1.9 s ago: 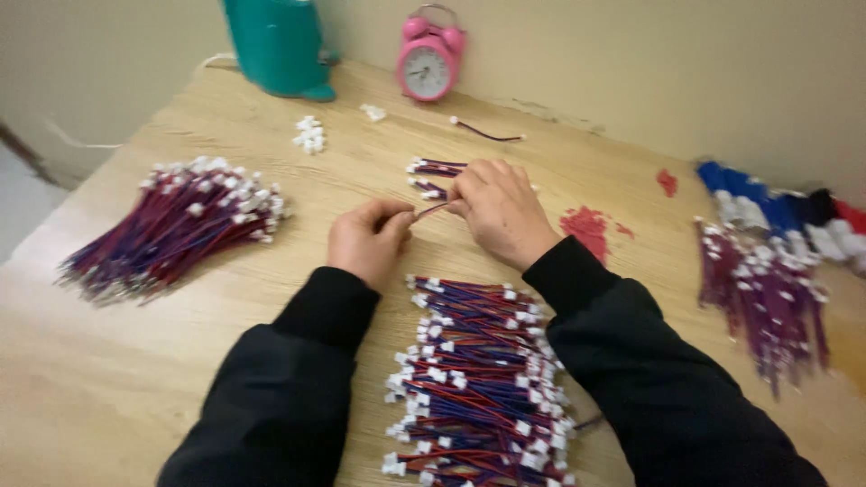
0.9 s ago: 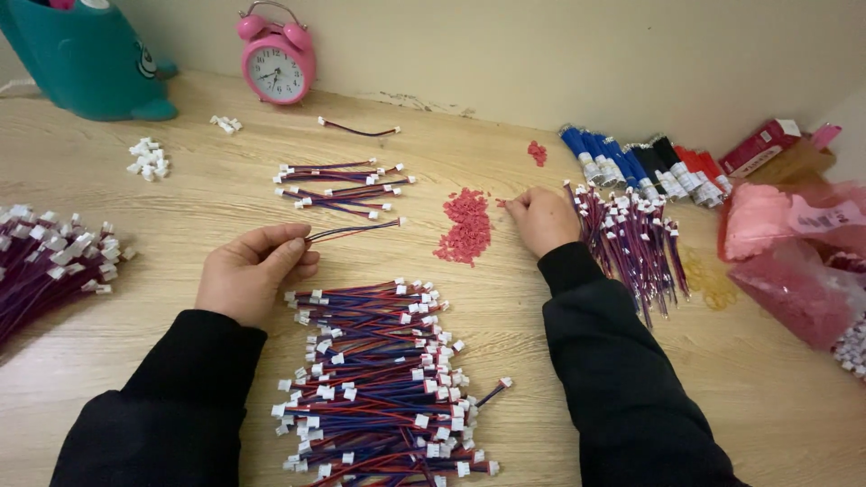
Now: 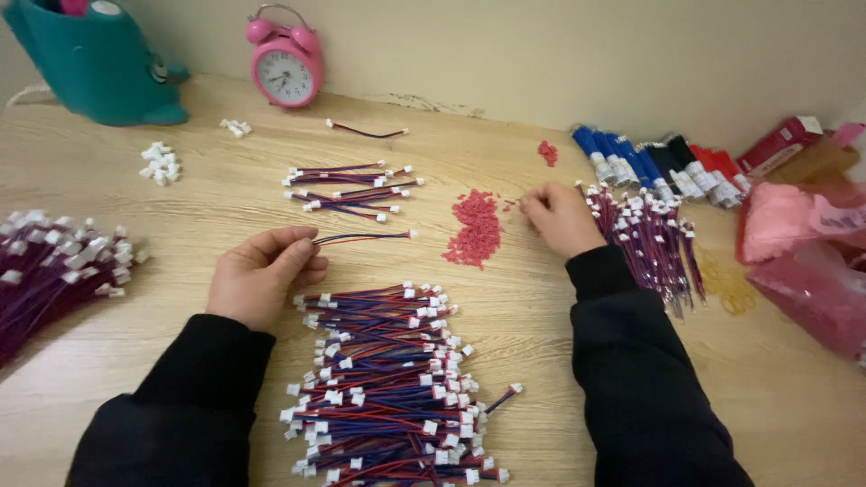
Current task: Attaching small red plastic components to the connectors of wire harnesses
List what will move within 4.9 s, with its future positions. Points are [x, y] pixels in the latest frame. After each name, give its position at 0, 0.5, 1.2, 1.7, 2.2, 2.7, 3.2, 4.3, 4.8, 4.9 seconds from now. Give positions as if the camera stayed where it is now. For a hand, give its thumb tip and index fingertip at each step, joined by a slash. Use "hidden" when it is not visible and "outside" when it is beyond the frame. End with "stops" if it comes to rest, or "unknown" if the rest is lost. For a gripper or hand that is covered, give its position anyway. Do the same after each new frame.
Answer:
red and blue wire harness: [363, 235] [363, 236] [348, 233] [330, 234] [330, 239] [334, 240] [327, 238] hidden hidden hidden
small red plastic component: [521, 206] [488, 200] [346, 227] [318, 236] hidden hidden hidden hidden hidden hidden
left hand: [307, 245]/[310, 233] [316, 241]/[317, 231] [318, 238]/[320, 227] [317, 240]/[305, 219] [318, 242]/[307, 220] [316, 243]/[305, 218] [315, 241]/[301, 212] [334, 233]/[342, 222] [375, 197]/[387, 194] unknown
right hand: [522, 202]/[526, 207] [492, 201]/[489, 194] [346, 233]/[344, 213] [329, 241]/[319, 228] [323, 245]/[318, 230] [312, 248]/[311, 242] [326, 242]/[314, 230] [357, 249]/[345, 237] unknown

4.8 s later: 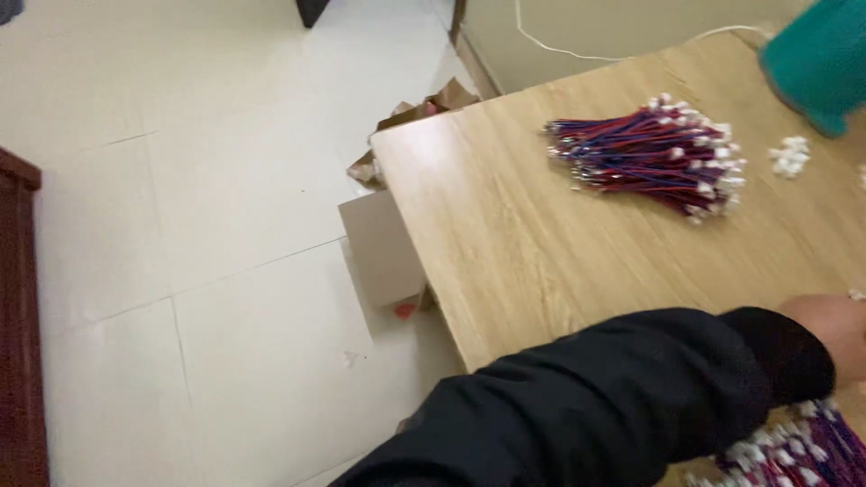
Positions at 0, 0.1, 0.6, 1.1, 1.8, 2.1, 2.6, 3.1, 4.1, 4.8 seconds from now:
red and blue wire harness: hidden hidden hidden [709, 294] [812, 362] [814, 363] [813, 359] [819, 337] [856, 362] [846, 355]
small red plastic component: hidden hidden hidden hidden hidden hidden outside [828, 353] outside hidden

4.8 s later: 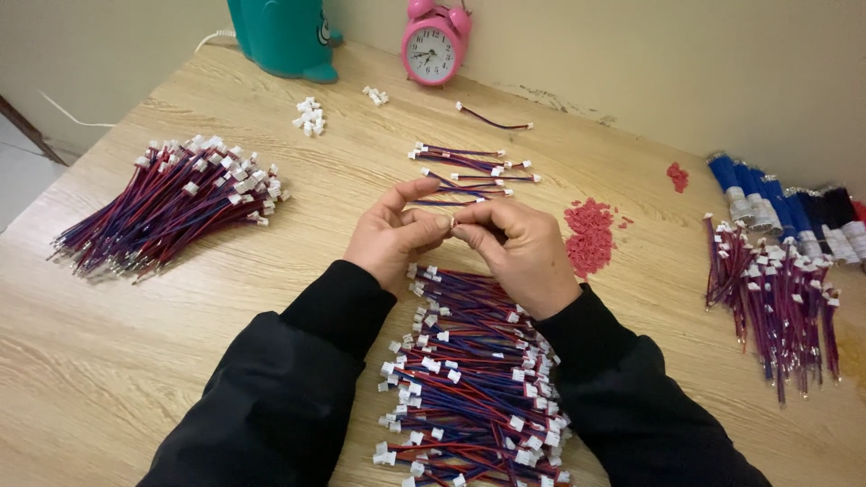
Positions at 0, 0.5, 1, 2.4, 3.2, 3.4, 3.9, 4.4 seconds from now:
red and blue wire harness: [444, 203] [444, 203] [444, 203] [469, 225] [469, 230] [471, 231] [470, 229] [469, 223]
small red plastic component: hidden hidden hidden hidden hidden hidden [532, 233] [523, 198]
left hand: [447, 223]/[433, 187] [450, 227]/[439, 192] [454, 230]/[447, 183] [424, 213]/[424, 206] [428, 219]/[424, 215] [428, 219]/[426, 214] [426, 217]/[426, 211] [427, 213]/[424, 206]
right hand: [454, 227]/[452, 215] [450, 229]/[451, 221] [467, 236]/[459, 219] [506, 232]/[516, 228] [557, 229]/[559, 226] [555, 233]/[557, 232] [540, 232]/[542, 236] [522, 203]/[530, 189]

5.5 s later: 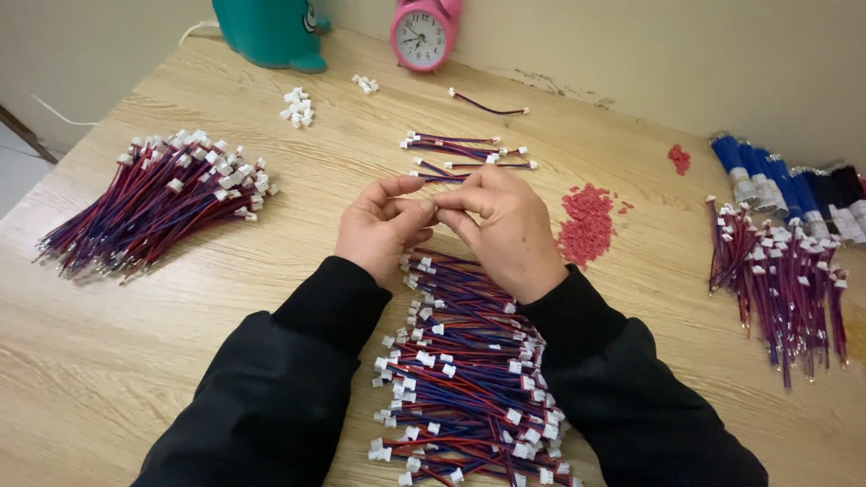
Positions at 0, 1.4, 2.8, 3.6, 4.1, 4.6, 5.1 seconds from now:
red and blue wire harness: [467, 214] [456, 213] [456, 252] stops
red and blue wire harness: hidden hidden [470, 211] [455, 204] [452, 201] [464, 205] [462, 208]
small red plastic component: hidden hidden hidden [543, 196] [458, 210] hidden hidden
left hand: [431, 205]/[418, 186] [435, 212]/[427, 173] [415, 200]/[417, 189] [416, 205]/[416, 189] [421, 206]/[425, 193] [435, 211]/[430, 189] [433, 213]/[429, 196]
right hand: [440, 210]/[431, 202] [452, 225]/[440, 211] [546, 222]/[545, 216] [544, 211]/[545, 195] [460, 223]/[455, 208] [465, 209]/[462, 195] [460, 210]/[468, 185]

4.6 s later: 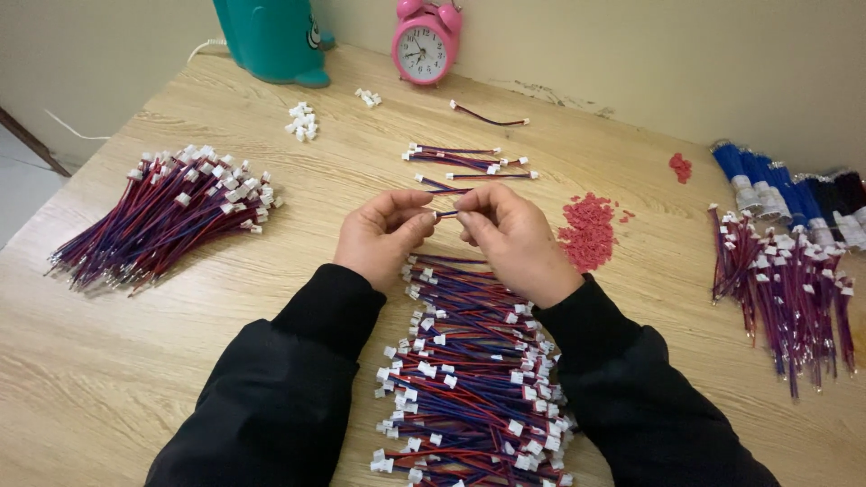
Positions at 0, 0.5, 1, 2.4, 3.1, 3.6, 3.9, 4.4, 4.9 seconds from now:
right hand: [464, 216]/[461, 203] [459, 218]/[467, 193] [453, 217]/[447, 204] [443, 225]/[446, 210] [438, 218]/[438, 214] [445, 217]/[438, 210] [439, 220]/[434, 213] [432, 222]/[430, 215] [447, 225]/[437, 210]

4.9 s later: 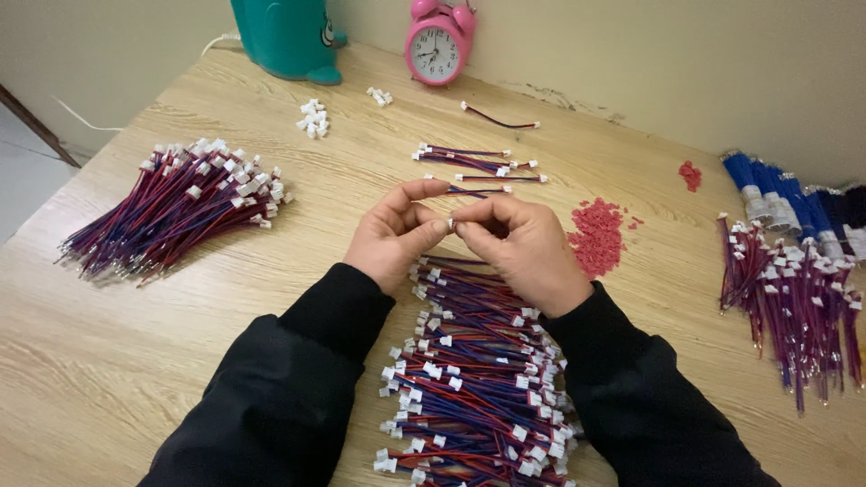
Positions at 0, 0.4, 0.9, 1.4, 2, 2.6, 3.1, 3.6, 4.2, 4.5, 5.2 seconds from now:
red and blue wire harness: [463, 225] [459, 236] [467, 265] stops
red and blue wire harness: hidden hidden [460, 200] [476, 202] [487, 215] [486, 215] [486, 213] [452, 218] stops
small red plastic component: hidden hidden hidden hidden [543, 255] [535, 251] [533, 219] [454, 222] hidden hidden hidden
left hand: [451, 225]/[445, 185] [446, 238]/[447, 189] [422, 224]/[418, 197] [428, 210]/[428, 199] [434, 217]/[437, 208] [434, 217]/[437, 208] [435, 216]/[437, 206] [436, 215]/[435, 204] [435, 208]/[427, 195] stops
right hand: [460, 228]/[450, 213] [465, 240]/[451, 230] [468, 201]/[475, 194] [534, 179]/[537, 175] [556, 251]/[559, 242] [536, 253]/[542, 249] [536, 226]/[541, 209] [455, 229]/[456, 215] [456, 214]/[450, 199] [455, 212]/[449, 200] [441, 213]/[437, 200]

